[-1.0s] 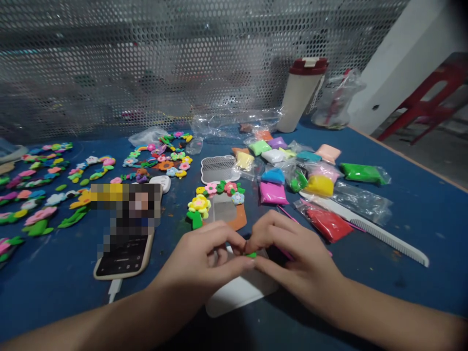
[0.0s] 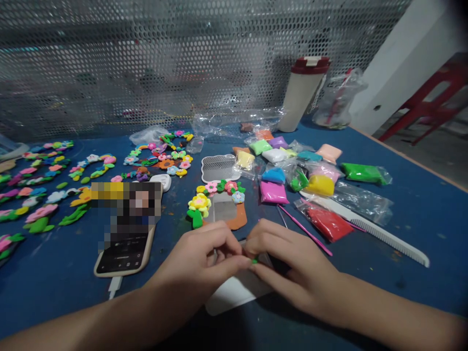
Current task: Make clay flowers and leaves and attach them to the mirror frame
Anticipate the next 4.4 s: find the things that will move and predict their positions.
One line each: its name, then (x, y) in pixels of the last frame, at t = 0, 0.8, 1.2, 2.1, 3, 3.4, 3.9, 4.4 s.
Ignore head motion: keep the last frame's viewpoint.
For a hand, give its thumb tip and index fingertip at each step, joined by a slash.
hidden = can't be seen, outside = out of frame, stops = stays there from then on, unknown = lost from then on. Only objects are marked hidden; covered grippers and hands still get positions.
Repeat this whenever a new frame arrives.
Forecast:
larger green clay leaf: (254, 261) (255, 237) (256, 242) (257, 235) (256, 243) (257, 252) (250, 252) (253, 238)
left hand: (245, 256)/(236, 268) (235, 231)/(230, 239) (234, 233)/(231, 237) (243, 251)/(244, 252) (243, 252)/(242, 249) (246, 253)/(243, 252) (246, 253)/(243, 249) (241, 240)/(235, 242)
right hand: (253, 264)/(251, 271) (252, 242)/(248, 245) (250, 246)/(249, 250) (254, 240)/(251, 237) (255, 246)/(257, 249) (254, 254)/(258, 259) (252, 255)/(249, 257) (257, 241)/(253, 245)

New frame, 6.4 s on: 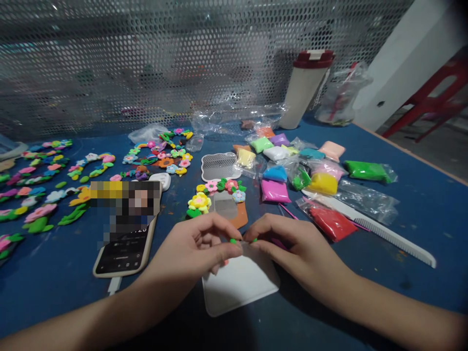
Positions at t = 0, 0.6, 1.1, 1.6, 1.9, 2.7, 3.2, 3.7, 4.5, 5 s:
larger green clay leaf: (254, 240) (252, 249) (251, 243) (247, 260) (246, 259) (249, 258) (252, 255) (250, 252) stops
smaller green clay leaf: (233, 241) (234, 247) (233, 235) (238, 252) hidden hidden hidden hidden hidden hidden
left hand: (242, 249)/(238, 242) (244, 252)/(238, 253) (239, 240)/(239, 242) (230, 245)/(239, 246) (231, 246)/(238, 254) (251, 263)/(242, 266) (254, 257)/(242, 276) (248, 251)/(243, 270) (247, 256)/(246, 276) (244, 253)/(247, 274)
right hand: (253, 245)/(247, 248) (249, 254)/(247, 257) (249, 248)/(247, 252) (248, 264)/(240, 263) (246, 269)/(239, 262) (252, 274)/(239, 249) (255, 259)/(239, 242) (258, 257)/(239, 242) (260, 256)/(242, 243) (252, 253)/(236, 241)

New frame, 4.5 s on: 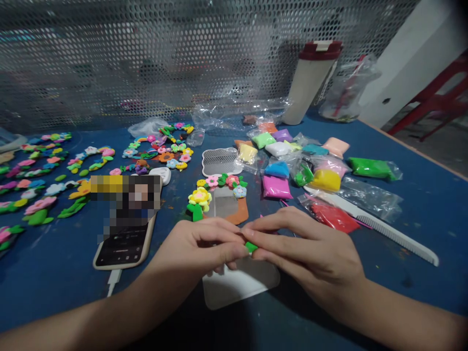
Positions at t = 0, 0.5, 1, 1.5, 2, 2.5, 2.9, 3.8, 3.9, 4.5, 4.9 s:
larger green clay leaf: (251, 248) (251, 244) (259, 240) (252, 258) (248, 248) (249, 250) (250, 247) (240, 236) (240, 236) (231, 235) (235, 239)
pink plastic sculpting knife: (290, 249) (290, 249) (290, 249) (290, 249) (290, 249) (290, 249) (290, 249) (275, 234) (275, 231) (275, 220) (276, 224)
left hand: (247, 251)/(246, 270) (244, 248)/(247, 269) (242, 249)/(248, 231) (243, 246)/(259, 250) (242, 247)/(263, 240) (243, 245)/(255, 246) (247, 250)/(259, 225) (249, 231)/(245, 239) (244, 227)/(246, 237) (250, 243)/(240, 242) (251, 246)/(245, 247)
right hand: (261, 250)/(242, 237) (252, 247)/(237, 235) (253, 243)/(251, 250) (251, 263)/(240, 261) (248, 253)/(246, 266) (247, 257)/(242, 262) (255, 247)/(254, 259) (283, 237)/(286, 238) (286, 233)/(286, 240) (274, 225)/(280, 234) (281, 228)/(273, 236)

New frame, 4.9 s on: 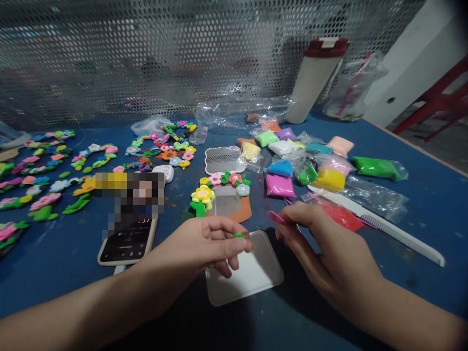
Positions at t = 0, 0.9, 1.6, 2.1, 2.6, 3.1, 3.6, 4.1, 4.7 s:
larger green clay leaf: (239, 236) (245, 232) (245, 232) (244, 234) (242, 233) (240, 232) (243, 233) (251, 243) (260, 249)
pink plastic sculpting knife: (282, 221) (258, 234) (258, 233) (254, 236) (247, 241) (259, 234) (257, 230) (271, 246) (283, 218)
left hand: (256, 242)/(249, 244) (247, 226)/(255, 238) (248, 228)/(256, 245) (247, 228)/(253, 246) (248, 239)/(247, 245) (245, 223)/(243, 239) (248, 244)/(248, 236) (251, 245)/(249, 240) (246, 255)/(254, 244)
right hand: (286, 225)/(278, 233) (278, 235)/(258, 234) (274, 230)/(257, 235) (277, 233)/(260, 233) (281, 251)/(255, 244) (281, 237)/(260, 234) (271, 234)/(253, 230) (266, 245)/(245, 230) (278, 218)/(268, 209)

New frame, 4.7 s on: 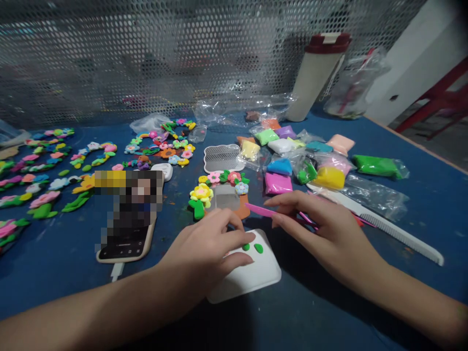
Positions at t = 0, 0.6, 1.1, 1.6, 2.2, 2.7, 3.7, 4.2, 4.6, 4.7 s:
pink plastic sculpting knife: (282, 216) (308, 223) (289, 274) (290, 273) (288, 275) (288, 278) (292, 283) (292, 271) (287, 273) (286, 273)
left hand: (245, 253)/(252, 242) (260, 306)/(267, 285) (249, 281)/(258, 264) unknown
right hand: (277, 217)/(266, 208) (289, 227)/(280, 234) (293, 274)/(263, 271) (288, 269)/(260, 267) (290, 273)/(266, 274) (290, 274)/(264, 276) (293, 281)/(266, 276) (293, 268)/(267, 266) (290, 272)/(264, 267) (290, 270)/(263, 268)

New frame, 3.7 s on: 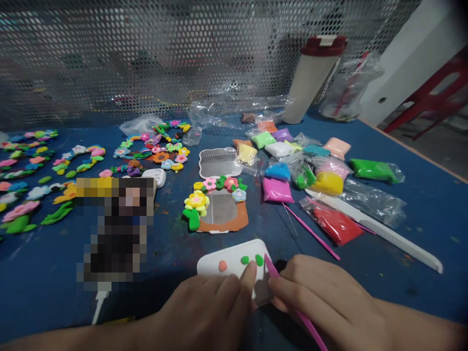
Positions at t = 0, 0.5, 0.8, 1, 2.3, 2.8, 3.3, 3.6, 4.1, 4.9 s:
pink plastic sculpting knife: (296, 306) (297, 294) (291, 296) (290, 295) (291, 299) (292, 298) (289, 300) (313, 269) (294, 233) (313, 262)
left hand: (247, 303)/(258, 266) (242, 302)/(259, 279) (239, 291)/(258, 267) (237, 289)/(257, 270) (239, 290)/(259, 261) (238, 293)/(259, 265) (238, 291)/(259, 264) (239, 291)/(258, 267) (245, 293)/(260, 271) (241, 293)/(260, 270)
right hand: (299, 305)/(268, 297) (298, 293)/(269, 286) (295, 297)/(265, 286) (295, 294)/(264, 287) (295, 299)/(266, 293) (291, 297)/(271, 301) (299, 305)/(268, 294) (294, 262)/(274, 263) (283, 241)/(278, 248) (300, 263)/(282, 273)

